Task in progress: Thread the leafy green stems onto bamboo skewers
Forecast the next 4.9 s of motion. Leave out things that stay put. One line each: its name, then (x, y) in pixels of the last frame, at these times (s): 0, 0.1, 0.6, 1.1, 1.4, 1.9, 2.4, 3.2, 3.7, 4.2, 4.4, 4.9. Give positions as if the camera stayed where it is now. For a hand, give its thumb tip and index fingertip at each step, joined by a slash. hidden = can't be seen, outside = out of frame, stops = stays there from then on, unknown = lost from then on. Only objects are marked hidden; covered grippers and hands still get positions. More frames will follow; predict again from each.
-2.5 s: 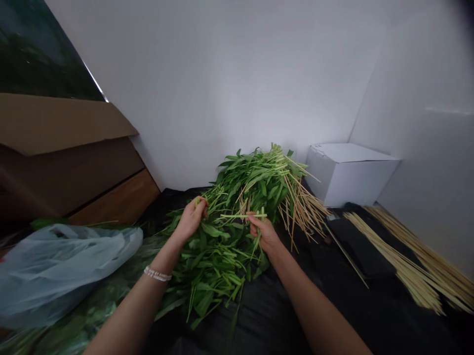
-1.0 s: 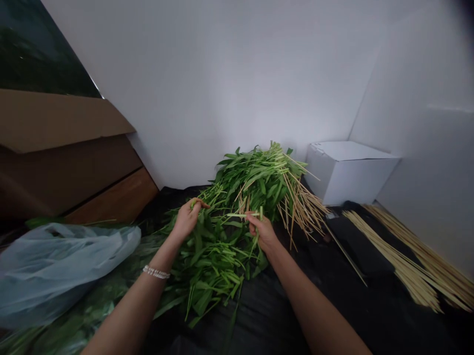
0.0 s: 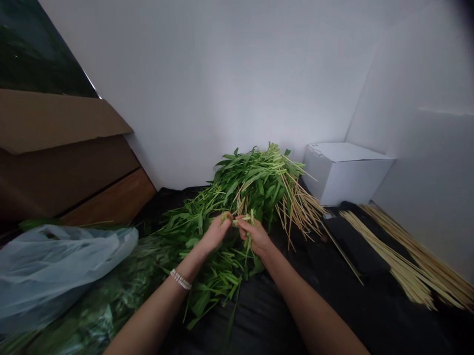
small bunch of green stem pieces: (250, 224) (253, 223) (258, 229) (237, 247) (250, 228) (246, 227) (239, 220) hidden hidden hidden hidden hidden
left hand: (227, 218)/(229, 222) (213, 210)/(215, 213) (222, 237)/(222, 238) (220, 252)/(220, 250) (220, 256)/(219, 253) (233, 214)/(234, 213) (246, 217)/(252, 222) unknown
right hand: (239, 220)/(238, 218) (244, 217)/(243, 216) (255, 210)/(256, 218) (238, 256)/(236, 253) (249, 233)/(252, 235) (242, 215)/(237, 216) (239, 219)/(235, 217) (248, 249)/(249, 246) (251, 249)/(251, 250) (229, 228)/(231, 231) (223, 239)/(224, 242) (232, 226)/(232, 228)

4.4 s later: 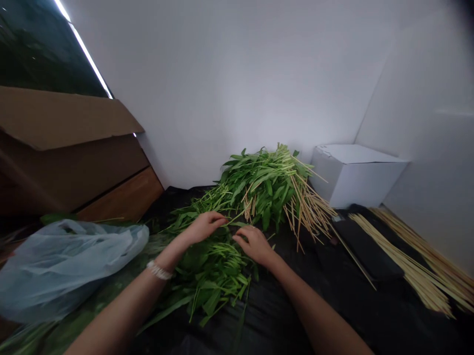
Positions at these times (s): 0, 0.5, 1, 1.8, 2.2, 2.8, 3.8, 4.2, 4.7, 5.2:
leafy green stem: hidden (241, 219) (256, 217) (253, 220) (252, 220) (256, 216) (252, 218) (251, 220) (249, 222) (258, 217)
left hand: (228, 220)/(230, 223) (233, 217)/(241, 213) (230, 256)/(232, 250) (230, 227)/(234, 224) (228, 231)/(231, 231) (194, 206)/(197, 206) (204, 209)/(208, 214) (237, 219)/(239, 225) (229, 220)/(230, 225) (227, 245)/(230, 234)
right hand: (233, 238)/(234, 241) (242, 226)/(241, 228) (259, 210)/(254, 211) (256, 212)/(250, 216) (251, 215)/(246, 219) (264, 207)/(259, 212) (258, 211)/(253, 215) (249, 217)/(249, 219) (248, 217)/(243, 219) (258, 211)/(252, 216)

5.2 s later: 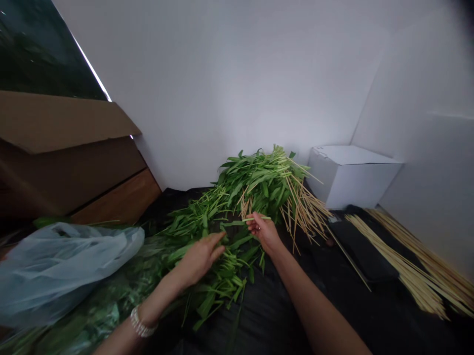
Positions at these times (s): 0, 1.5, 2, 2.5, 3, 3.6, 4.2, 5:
leafy green stem: (253, 219) (252, 222) (228, 239) hidden hidden hidden hidden hidden
loose bunch of leafy greens: (201, 211) (215, 205) (215, 216) stops
left hand: (223, 247)/(226, 236) (198, 221)/(205, 204) (221, 242)/(223, 243) (179, 246)/(180, 244) (193, 208)/(193, 205) (214, 222)/(216, 219) (229, 235)/(231, 230) unknown
right hand: (253, 213)/(248, 217) (248, 216)/(243, 222) (231, 232)/(233, 235) (242, 222)/(238, 229) (242, 220)/(238, 229) (247, 217)/(247, 223) (246, 217)/(245, 223) (250, 215)/(245, 217)

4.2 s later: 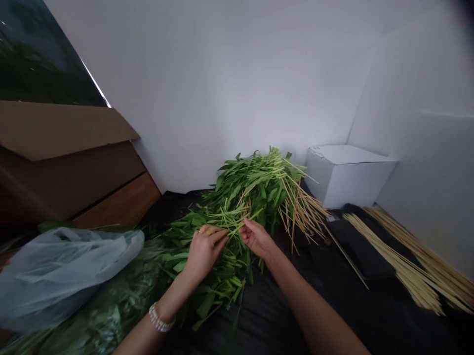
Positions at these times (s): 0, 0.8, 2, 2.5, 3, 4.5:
right hand: (244, 219)/(243, 225) (247, 216)/(243, 219) (244, 219)/(240, 221) (238, 224)/(239, 226) (235, 227)/(232, 226) (248, 221)/(245, 220)

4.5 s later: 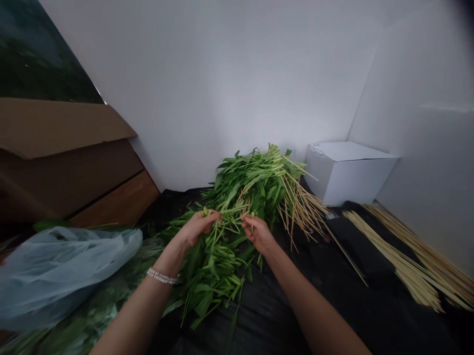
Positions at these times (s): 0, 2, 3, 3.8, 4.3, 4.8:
handful of leafy green stems: (249, 223) (244, 225) (251, 225) (248, 224) (248, 225) (254, 232)
left hand: (222, 213)/(221, 220) (226, 232)/(227, 232) (217, 233)/(221, 232) (230, 225)/(231, 229) (215, 221)/(216, 226) (191, 202)/(188, 203)
right hand: (246, 219)/(243, 218) (236, 222)/(235, 223) (246, 215)/(244, 220) (242, 219)/(239, 219) (241, 220)/(240, 220) (252, 218)/(251, 219)

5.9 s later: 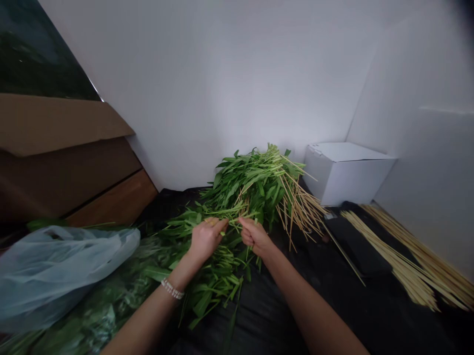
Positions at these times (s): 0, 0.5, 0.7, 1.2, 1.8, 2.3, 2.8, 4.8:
left hand: (224, 226)/(227, 222) (200, 218)/(201, 216) (213, 223)/(215, 220) (218, 229)/(222, 224) (193, 216)/(195, 216) (221, 225)/(220, 221) (221, 227)/(225, 225) (153, 203)/(162, 203)
right hand: (240, 218)/(241, 224) (246, 214)/(245, 221) (245, 216)/(247, 223) (239, 220)/(247, 227) (245, 216)/(247, 222) (241, 218)/(245, 225) (247, 212)/(252, 221) (252, 211)/(249, 223)

